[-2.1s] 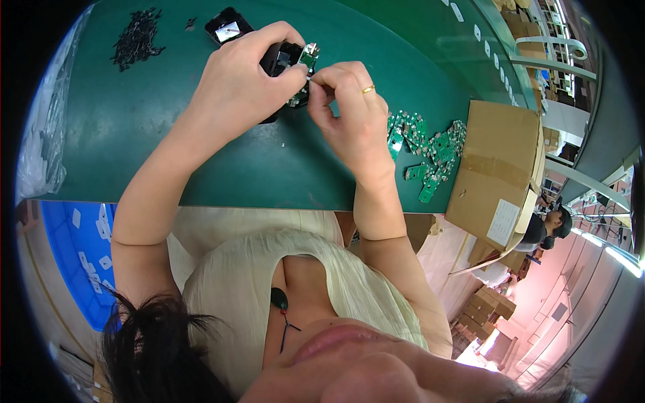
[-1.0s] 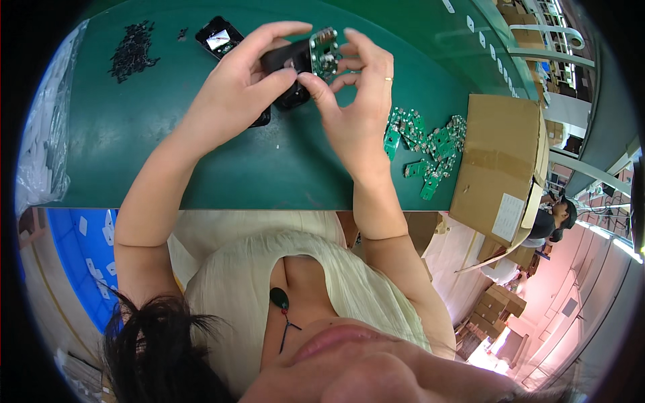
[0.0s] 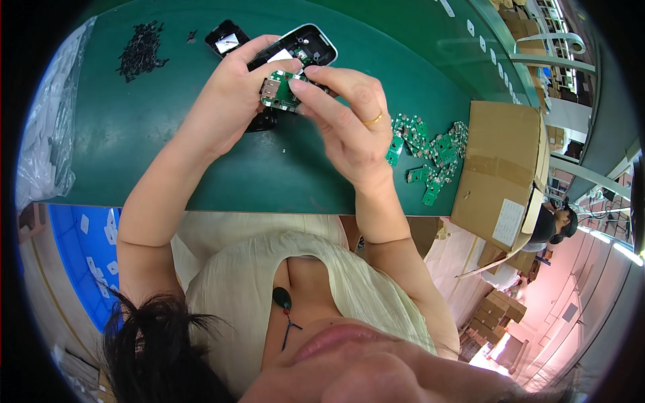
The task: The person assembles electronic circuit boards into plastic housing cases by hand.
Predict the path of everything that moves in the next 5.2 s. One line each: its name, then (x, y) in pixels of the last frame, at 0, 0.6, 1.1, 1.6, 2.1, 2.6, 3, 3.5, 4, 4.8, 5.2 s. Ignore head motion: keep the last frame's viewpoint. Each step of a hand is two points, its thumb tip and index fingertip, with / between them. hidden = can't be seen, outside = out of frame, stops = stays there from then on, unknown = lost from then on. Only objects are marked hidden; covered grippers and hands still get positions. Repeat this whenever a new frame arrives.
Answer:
black plastic housing case: (297, 54) (312, 68) (314, 68) (309, 67) (305, 69) (439, 33) (441, 28) outside outside hidden hidden
green circuit board: (286, 92) (326, 74) (329, 72) (324, 63) (318, 64) (439, 33) (442, 28) hidden hidden hidden hidden
left hand: (300, 58)/(303, 48) (309, 56)/(322, 50) (313, 65)/(321, 48) (318, 75)/(318, 50) (309, 72)/(314, 46) (432, 6)/(420, 18) outside outside outside outside outside
right hand: (303, 107)/(302, 85) (333, 77)/(341, 72) (335, 76)/(342, 71) (324, 78)/(330, 69) (309, 86)/(322, 41) (452, 42)/(442, 9) (463, 30)/(431, 20) outside outside outside outside

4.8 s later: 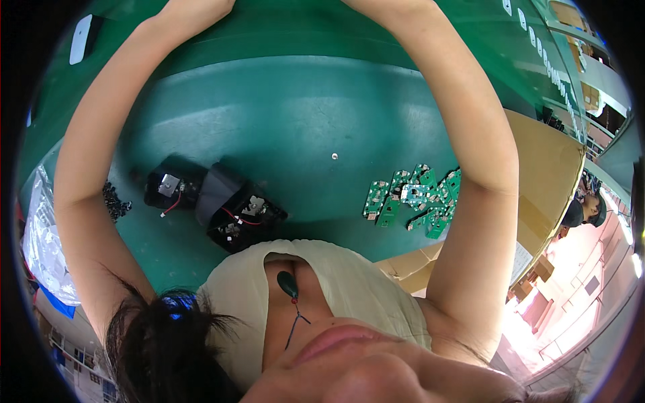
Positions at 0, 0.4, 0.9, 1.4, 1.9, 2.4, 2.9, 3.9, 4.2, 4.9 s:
black plastic housing case: (258, 211) (258, 211) (258, 211) (258, 211) (263, 195) (285, 248) (236, 221) (261, 254) (274, 251) (243, 215)
green circuit board: hidden hidden hidden hidden hidden hidden hidden (276, 209) (304, 198) (265, 251)
left hand: outside outside outside outside (208, 187)/(195, 139) (264, 244)/(267, 206) (238, 219)/(240, 188) (257, 238)/(272, 219) (272, 233)/(280, 216) (234, 208)/(236, 188)
right hand: outside outside outside (338, 172)/(336, 138) (271, 213)/(284, 163) (307, 241)/(308, 225) (370, 215)/(381, 202) (315, 210)/(321, 206) (310, 209)/(315, 192) (297, 266)/(303, 257)

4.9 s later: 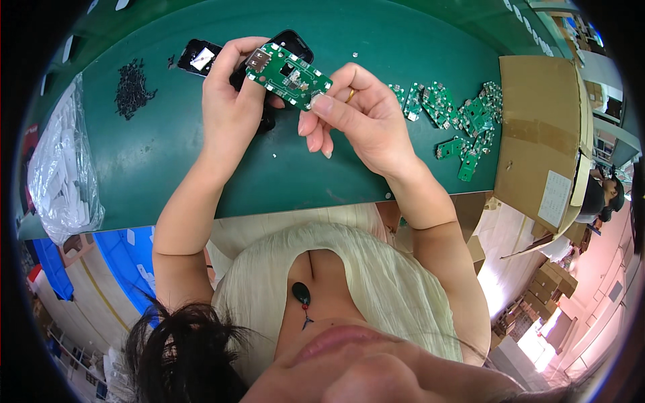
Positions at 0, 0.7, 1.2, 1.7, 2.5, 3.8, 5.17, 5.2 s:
black plastic housing case: (274, 58) (295, 61) (286, 87) (291, 92) (274, 83) stops
green circuit board: (288, 77) (297, 65) (308, 82) (317, 87) (301, 82) stops
left hand: (266, 58)/(273, 43) (286, 66)/(288, 40) (307, 85)/(302, 72) (310, 89)/(301, 73) (293, 76)/(280, 69) (296, 77)/(280, 67) stops
right hand: (321, 98)/(327, 98) (322, 81)/(326, 87) (323, 85)/(334, 64) (336, 68)/(337, 56) (319, 84)/(329, 75) (322, 78)/(330, 71) (319, 86)/(320, 77) (320, 87)/(319, 77)

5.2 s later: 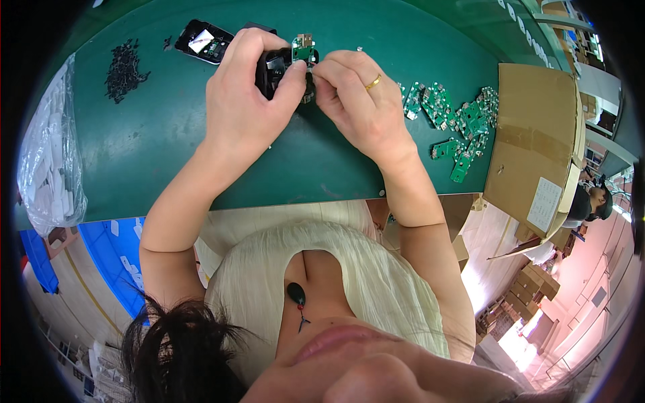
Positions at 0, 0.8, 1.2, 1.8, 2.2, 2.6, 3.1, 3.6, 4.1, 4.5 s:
black plastic housing case: (279, 74) (279, 62) (294, 63) (297, 50) (282, 61) (295, 58) (308, 60) (305, 59) (305, 69) outside
green circuit board: (305, 66) (306, 55) (319, 65) (321, 58) (310, 66) (287, 88) (328, 59) (321, 52) (321, 61) outside
left hand: (299, 64)/(281, 51) (303, 58)/(295, 47) (310, 64)/(312, 31) (289, 59)/(300, 24) (292, 51)/(296, 36) (293, 61)/(299, 39) (304, 60)/(315, 33) (311, 66)/(306, 35) (306, 71)/(303, 38) outside
right hand: (323, 79)/(325, 67) (314, 71)/(329, 50) (306, 94)/(332, 33) (318, 83)/(335, 39) (313, 92)/(326, 47) (314, 102)/(306, 86) (328, 71)/(341, 65) (323, 72)/(330, 57) (314, 82)/(320, 29) outside

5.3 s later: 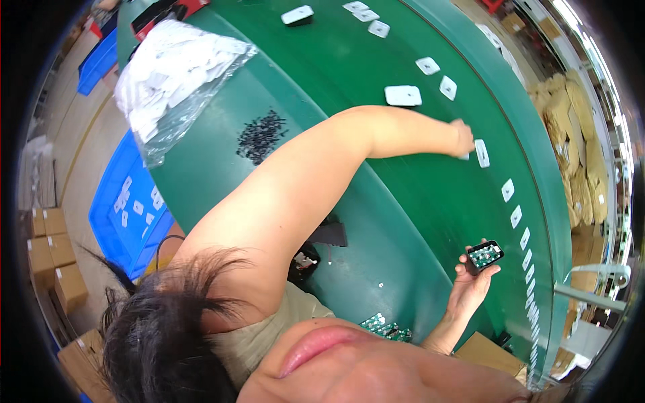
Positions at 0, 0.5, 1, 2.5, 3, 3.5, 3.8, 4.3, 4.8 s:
black plastic housing case: (484, 256) (472, 200) (447, 192) hidden hidden hidden hidden hidden hidden
white plastic cover plate: (464, 151) (441, 189) (435, 194) hidden hidden hidden hidden hidden hidden
black plastic housing case: (329, 232) (329, 232) (329, 232) (329, 232) (350, 238) (346, 295) (336, 285) (332, 278) (333, 261)
left hand: (459, 151)/(463, 149) (435, 175)/(461, 169) (426, 166)/(451, 173) (440, 160)/(419, 162) (345, 202)/(360, 173) (347, 274)/(368, 256) (340, 271)/(358, 262) (339, 263)/(353, 259) (342, 246)/(353, 236)
right hand: (501, 267)/(487, 242) (470, 206)/(484, 200) (448, 196)/(458, 185) (374, 262)/(386, 250) (368, 233)/(370, 226) (361, 287)/(370, 288) (393, 319)/(408, 316) (376, 314)/(394, 309) (376, 319)/(392, 310)

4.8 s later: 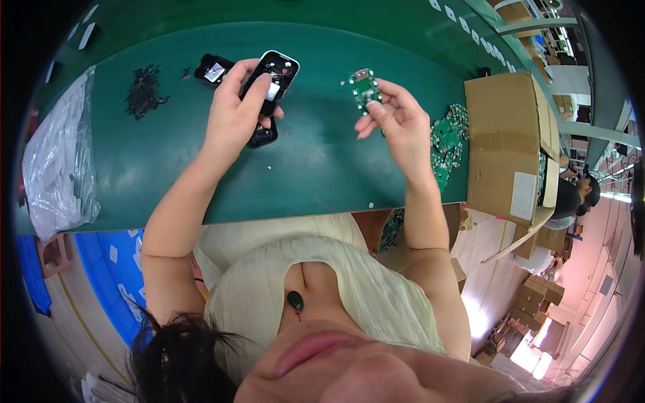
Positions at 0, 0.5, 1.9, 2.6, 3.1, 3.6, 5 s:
black plastic housing case: (270, 83) (266, 88) (267, 96) (268, 81) (251, 83) (247, 84) (237, 79)
green circuit board: (365, 91) (294, 79) (291, 81) (296, 65) (281, 69) (277, 67) (275, 64)
left hand: (268, 73)/(272, 64) (272, 77)/(278, 68) (286, 92)/(282, 67) (292, 82)/(278, 61) (273, 79)/(265, 61) (270, 82)/(259, 63) (265, 72)/(257, 59)
right hand: (366, 105)/(369, 89) (308, 90)/(315, 76) (302, 67)/(300, 65) (308, 81)/(305, 72) (302, 71)/(302, 61) (304, 76)/(300, 66) (292, 63)/(293, 54)

